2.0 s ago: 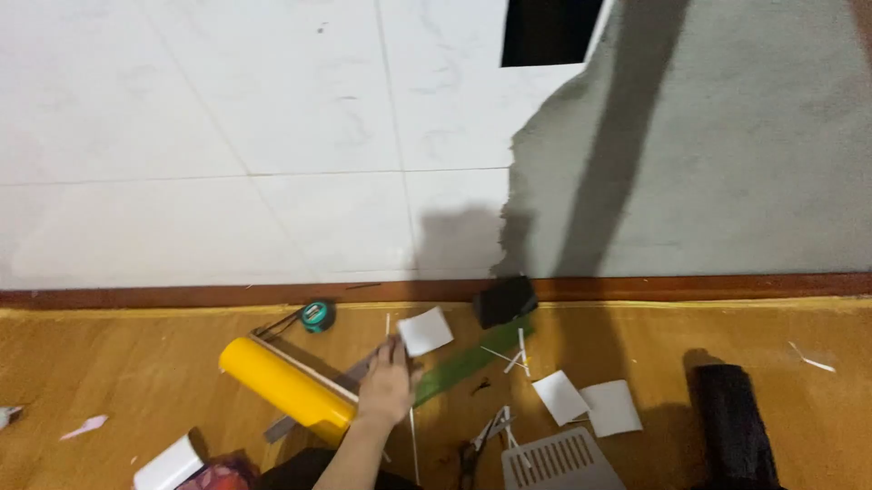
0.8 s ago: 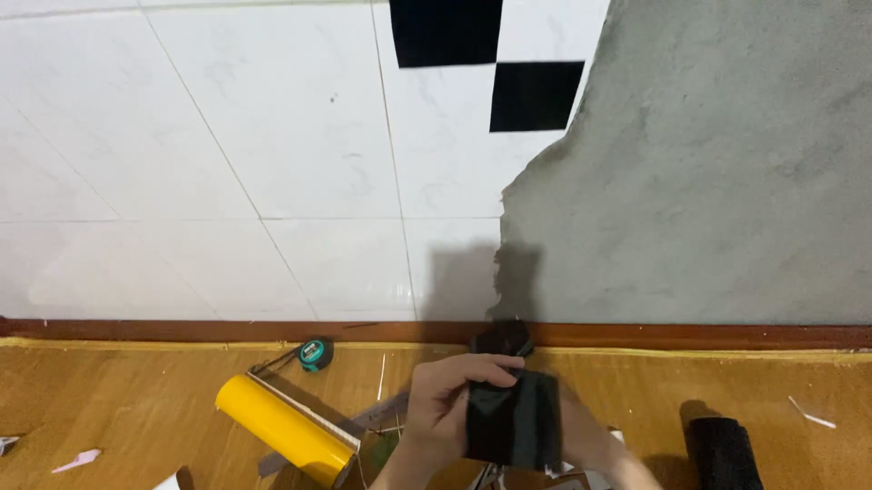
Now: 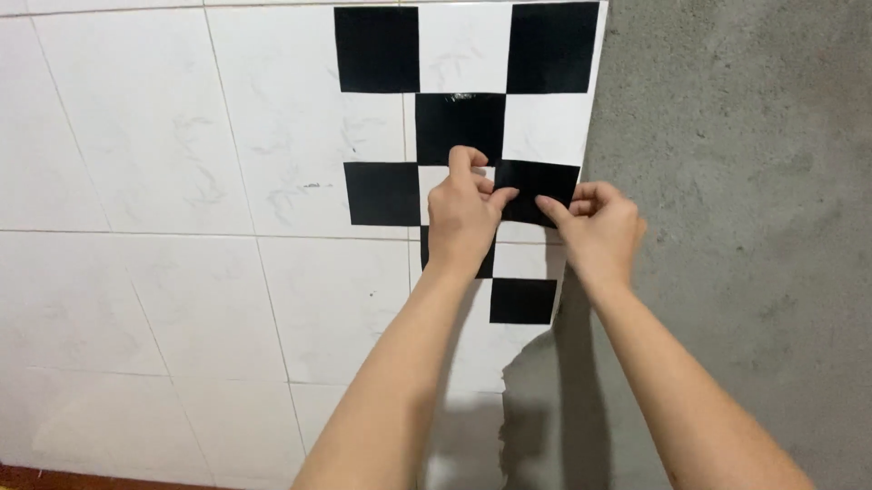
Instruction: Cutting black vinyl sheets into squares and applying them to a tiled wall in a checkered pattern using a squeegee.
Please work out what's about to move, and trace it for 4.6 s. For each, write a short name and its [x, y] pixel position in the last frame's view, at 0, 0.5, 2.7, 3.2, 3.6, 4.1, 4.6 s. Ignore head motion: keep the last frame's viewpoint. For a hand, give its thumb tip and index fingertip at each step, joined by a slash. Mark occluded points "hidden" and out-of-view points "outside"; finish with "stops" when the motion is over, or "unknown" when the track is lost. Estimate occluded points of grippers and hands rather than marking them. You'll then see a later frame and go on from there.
black vinyl square with white backing: [535, 192] [535, 195] outside outside outside outside outside
left hand: [515, 201]/[481, 172] [512, 198]/[471, 177] outside unknown
right hand: [548, 211]/[572, 209] [542, 203]/[582, 187] outside outside outside outside outside

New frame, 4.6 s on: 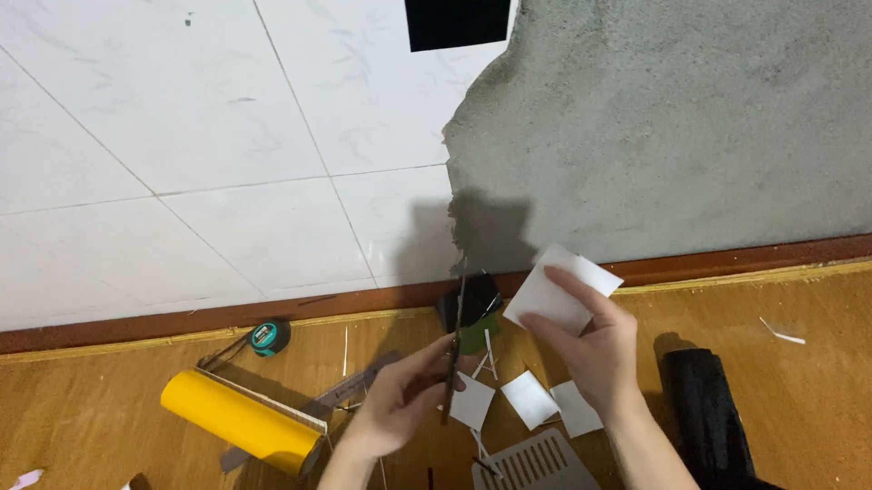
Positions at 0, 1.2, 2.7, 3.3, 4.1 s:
black vinyl square with white backing: [561, 294] [535, 310] [525, 311] [518, 321] [505, 333]
black-handled scissors: [455, 347] [437, 358] [431, 358] [422, 364] [414, 366]
left hand: [444, 403]/[457, 339] [480, 413]/[480, 389] [479, 408]/[480, 371] [474, 406]/[474, 366] [472, 399]/[469, 353]
right hand: [529, 327]/[546, 276] [506, 342]/[515, 298] [496, 346]/[505, 319] [492, 357]/[496, 329] [484, 366]/[486, 339]

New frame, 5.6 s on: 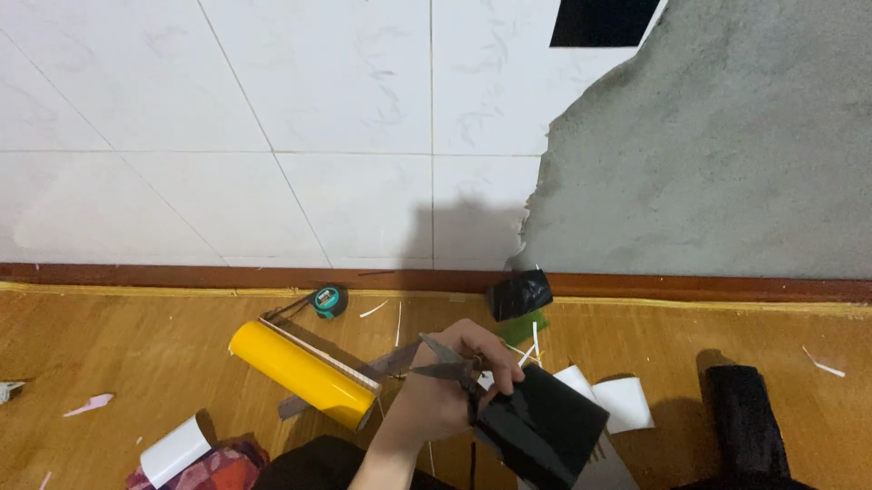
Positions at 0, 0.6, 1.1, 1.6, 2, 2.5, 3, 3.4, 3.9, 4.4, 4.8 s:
black vinyl square with white backing: [542, 425] [627, 451] [632, 401] [681, 339] [659, 342] [659, 343] [644, 343] [636, 345] [627, 349] [616, 352] [614, 351]
black-handled scissors: [466, 374] [542, 390] [637, 356] [592, 375] [585, 371] [581, 372] [574, 368] [572, 364] [573, 356] [561, 356] [469, 360]
left hand: [508, 398]/[500, 368] [586, 420]/[588, 391] [618, 381]/[666, 346] [587, 432]/[600, 376] [584, 420]/[593, 373] [581, 411]/[585, 367] [572, 405]/[576, 353] [573, 399]/[573, 351] [569, 393]/[573, 345] [564, 386]/[571, 331] [467, 385]/[454, 358]

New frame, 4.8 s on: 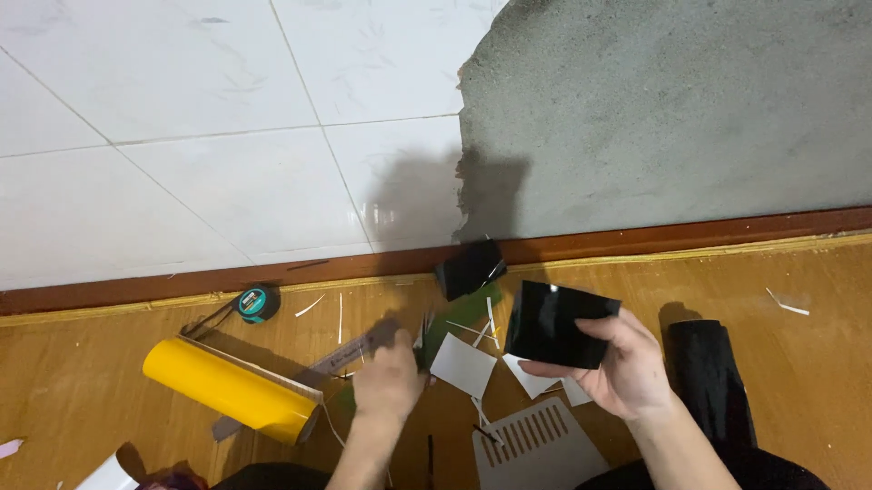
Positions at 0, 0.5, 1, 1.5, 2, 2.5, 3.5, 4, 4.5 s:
black vinyl square with white backing: [560, 325] [541, 349] [543, 340] [602, 317] [690, 310] [680, 310] [657, 309] [640, 309] [623, 310]
black-handled scissors: [420, 347] [441, 362] [480, 321] [479, 331] [570, 388] [565, 381] [547, 376] [539, 374] [536, 367]
left hand: [419, 374]/[404, 347] [415, 375]/[417, 384] [491, 362]/[485, 317] [510, 385]/[505, 327] [548, 454]/[562, 365] [534, 431]/[550, 354] [519, 419]/[537, 354] [516, 411]/[530, 348] [516, 407]/[523, 338]
right hand: [586, 323]/[557, 311] [561, 349]/[527, 339] [546, 361]/[540, 347] [579, 346]/[585, 324] [651, 348]/[679, 314] [646, 344]/[674, 313] [613, 343]/[637, 302] [597, 342]/[617, 306] [579, 344]/[596, 306]

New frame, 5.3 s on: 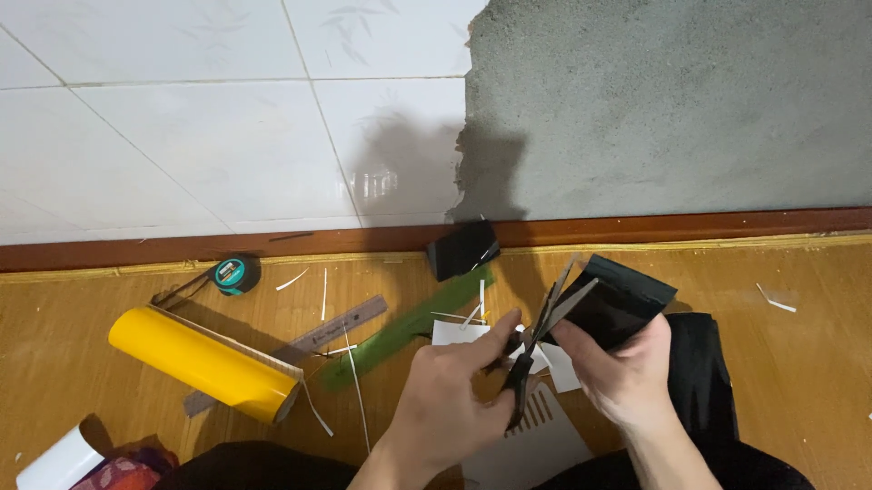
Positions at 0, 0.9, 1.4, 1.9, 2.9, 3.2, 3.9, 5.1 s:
black vinyl square with white backing: [609, 304] [605, 290] [560, 296] [532, 247] hidden hidden hidden hidden
black-handled scissors: [529, 347] [425, 320] hidden hidden hidden hidden hidden hidden
left hand: [514, 389]/[515, 316] [416, 352]/[405, 330] [471, 318]/[476, 284] [514, 292]/[530, 254] unknown
right hand: [560, 332]/[573, 297] [612, 301]/[594, 282] [580, 297]/[548, 273] [568, 256]/[587, 217] unknown

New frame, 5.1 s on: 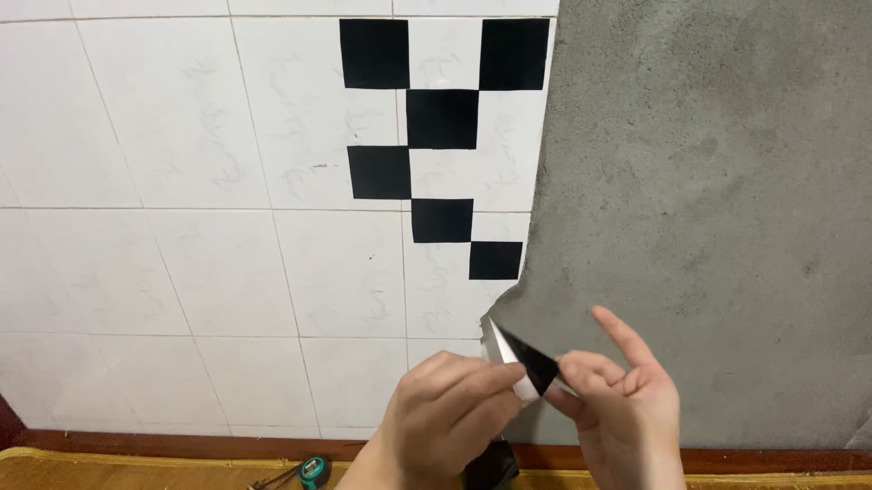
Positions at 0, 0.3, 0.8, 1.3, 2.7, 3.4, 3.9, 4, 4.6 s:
black vinyl square with white backing: [522, 361] [542, 330] [545, 342] [509, 223] [502, 189] stops
left hand: [520, 403]/[516, 404] [523, 365]/[511, 344] [505, 332]/[513, 319] [502, 226]/[482, 220] [474, 202]/[455, 183] [475, 198]/[451, 187] [475, 197]/[453, 188] [476, 197]/[453, 187] [462, 219]/[445, 203]
right hand: [577, 363]/[601, 319] [548, 396]/[611, 340] [561, 351]/[577, 264] [515, 222]/[527, 194] [513, 188]/[511, 181] [511, 188]/[508, 175] [509, 186]/[507, 175] [509, 186]/[507, 175] [497, 199]/[512, 177]

